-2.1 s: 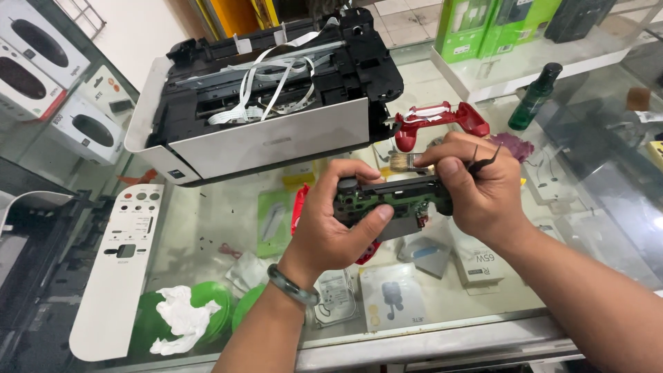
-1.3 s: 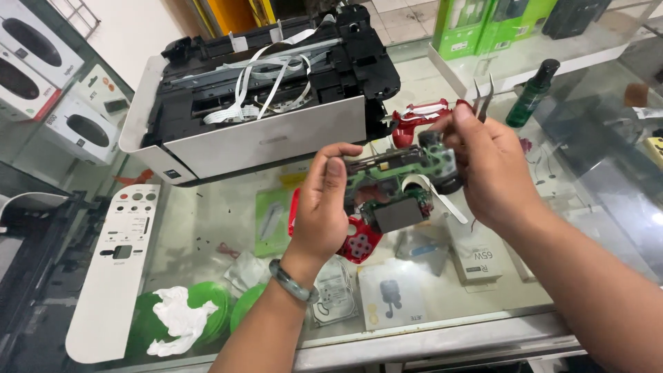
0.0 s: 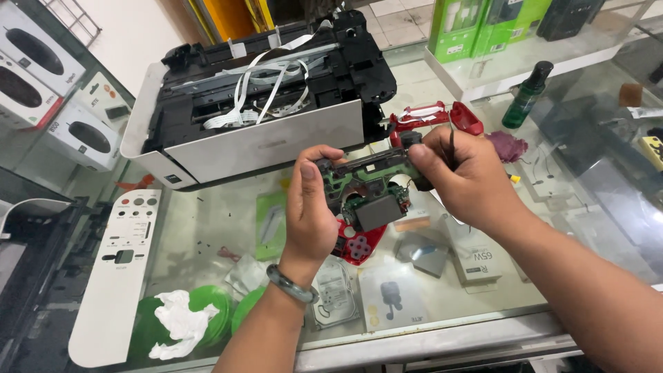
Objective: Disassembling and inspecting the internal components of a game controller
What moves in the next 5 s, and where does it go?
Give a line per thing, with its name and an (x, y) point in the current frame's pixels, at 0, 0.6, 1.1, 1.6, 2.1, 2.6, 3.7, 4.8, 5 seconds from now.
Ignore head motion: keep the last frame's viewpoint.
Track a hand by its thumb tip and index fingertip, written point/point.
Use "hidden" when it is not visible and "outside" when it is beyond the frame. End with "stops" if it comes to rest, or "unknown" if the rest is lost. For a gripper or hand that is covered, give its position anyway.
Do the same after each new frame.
controller inner frame with green circuit board: (371, 184) (316, 153) (338, 160) (348, 161) (376, 176) (388, 186) (384, 189) (378, 190) (375, 188)
metal tweezers: (452, 147) (448, 208) stops
green bottle with black cap: (526, 97) (526, 97) (526, 97) (526, 97) (553, 87) (482, 127) (466, 121) (437, 148) (445, 142)
maroon and tan rag: (506, 146) (506, 146) (449, 144) (515, 164) stops
left hand: (300, 164)/(339, 158) (238, 158)/(273, 145) (261, 162)/(291, 151) (272, 160)/(306, 150) (300, 161)/(336, 157) (320, 160)/(352, 169) (318, 158)/(353, 169) (313, 155)/(349, 168) (311, 155)/(346, 165)
right hand: (417, 150)/(420, 166) (425, 182)/(426, 176) (453, 130)/(454, 123) (538, 96)/(552, 109) (535, 55)/(542, 68) (485, 94)/(460, 98) (443, 143)/(448, 106) (446, 138)/(429, 137) (455, 149)/(437, 129)

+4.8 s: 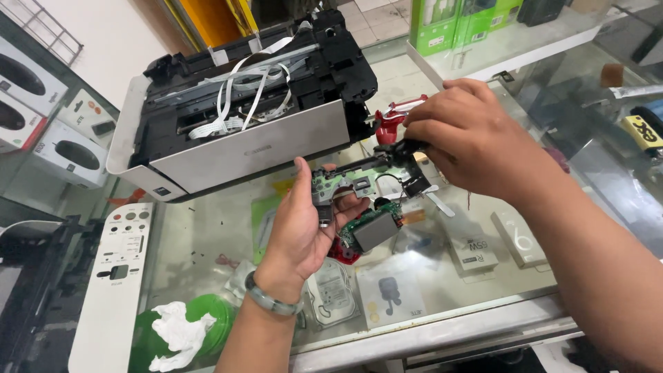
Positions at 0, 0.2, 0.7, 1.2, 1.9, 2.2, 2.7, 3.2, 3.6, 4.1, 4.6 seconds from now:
controller inner frame with green circuit board: (365, 189) (361, 187) (356, 183) stops
green bottle with black cap: (412, 145) (421, 138) (436, 110) (524, 73) (568, 112) stops
maroon and tan rag: (555, 160) (555, 160) (555, 160) (555, 160) (555, 160) (491, 156) (427, 171) (408, 188) (409, 190) (413, 192) (420, 192)
right hand: (427, 132)/(410, 133) (437, 143)/(417, 124) (423, 139)/(432, 86) (509, 68)/(527, 26) (517, 119)/(462, 92) (467, 142)/(470, 144) (405, 121)/(406, 127) (392, 168)/(388, 169) (407, 175)/(382, 174) (405, 189)/(382, 185) (424, 155)/(387, 152)

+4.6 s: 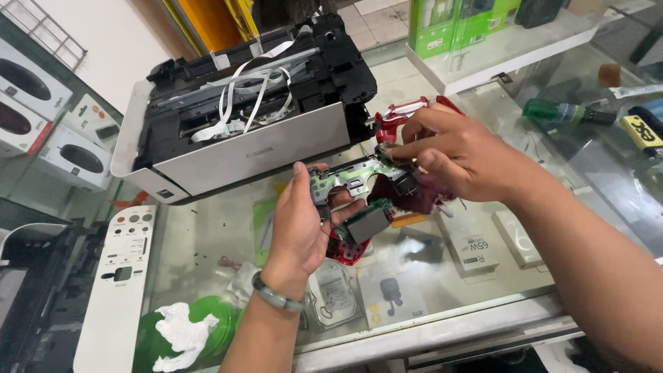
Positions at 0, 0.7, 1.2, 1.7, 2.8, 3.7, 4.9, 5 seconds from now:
maroon and tan rag: (420, 189) (410, 192) (408, 189) (437, 176) (418, 184) (422, 183) (422, 189) (419, 190)
left hand: (297, 165)/(328, 170) (295, 164)/(326, 170) (288, 162)/(319, 167) (299, 164)/(331, 166) (314, 175)/(341, 165) (298, 171)/(326, 161) (291, 172)/(318, 162) (303, 173)/(329, 163)
right hand: (424, 154)/(388, 152) (413, 185)/(380, 173) (410, 176)/(377, 163) (415, 134)/(413, 136) (396, 162)/(401, 153) (401, 160)/(397, 146) (402, 185)/(393, 156) (397, 183)/(395, 154)

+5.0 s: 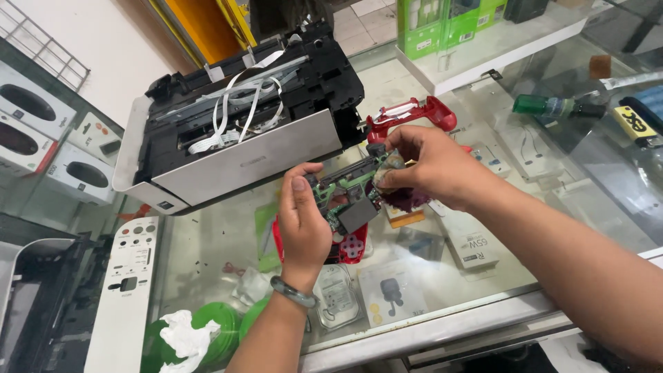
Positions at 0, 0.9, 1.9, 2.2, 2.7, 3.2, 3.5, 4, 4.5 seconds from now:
controller inner frame with green circuit board: (350, 186) (350, 183) (351, 174) (356, 165) (384, 107) (368, 135) (351, 169) (353, 176) (341, 181)
maroon and tan rag: (404, 191) (409, 187) (408, 182) (401, 178) (417, 149) (413, 155) (395, 171) (399, 174) (404, 153)
red controller front shell with button pads: (339, 243) (339, 243) (339, 243) (339, 243) (332, 240) (270, 221) (260, 215) (245, 229) (245, 229)
left hand: (289, 180)/(316, 168) (294, 180)/(323, 167) (299, 180)/(317, 159) (293, 191)/(315, 169) (330, 276)/(331, 216) (269, 248)/(271, 224) (262, 246)/(258, 205) (299, 178)/(315, 156) (292, 173)/(312, 164)
right hand: (383, 186)/(380, 156) (392, 171)/(388, 145) (392, 158)/(389, 136) (390, 147)/(391, 122) (432, 93)/(440, 83) (411, 117)/(415, 104) (381, 151)/(385, 129) (382, 156)/(378, 137) (402, 123)/(408, 114)

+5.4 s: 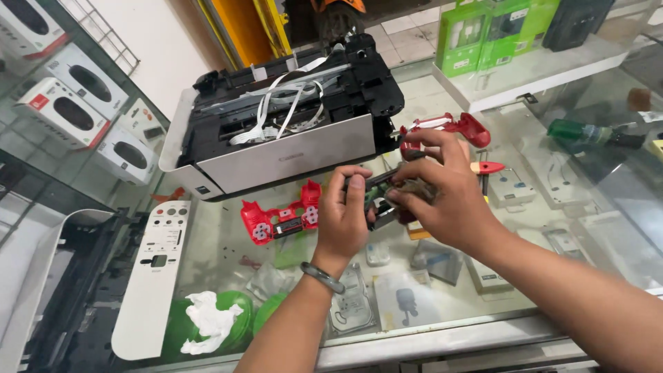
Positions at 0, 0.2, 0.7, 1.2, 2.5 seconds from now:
maroon and tan rag: (412, 202) (415, 211) (414, 206) (458, 193) (428, 207)
right hand: (391, 190)/(396, 173) (393, 195)/(407, 140) (401, 172)/(401, 167) (454, 136)/(457, 137) (409, 194)/(403, 156)

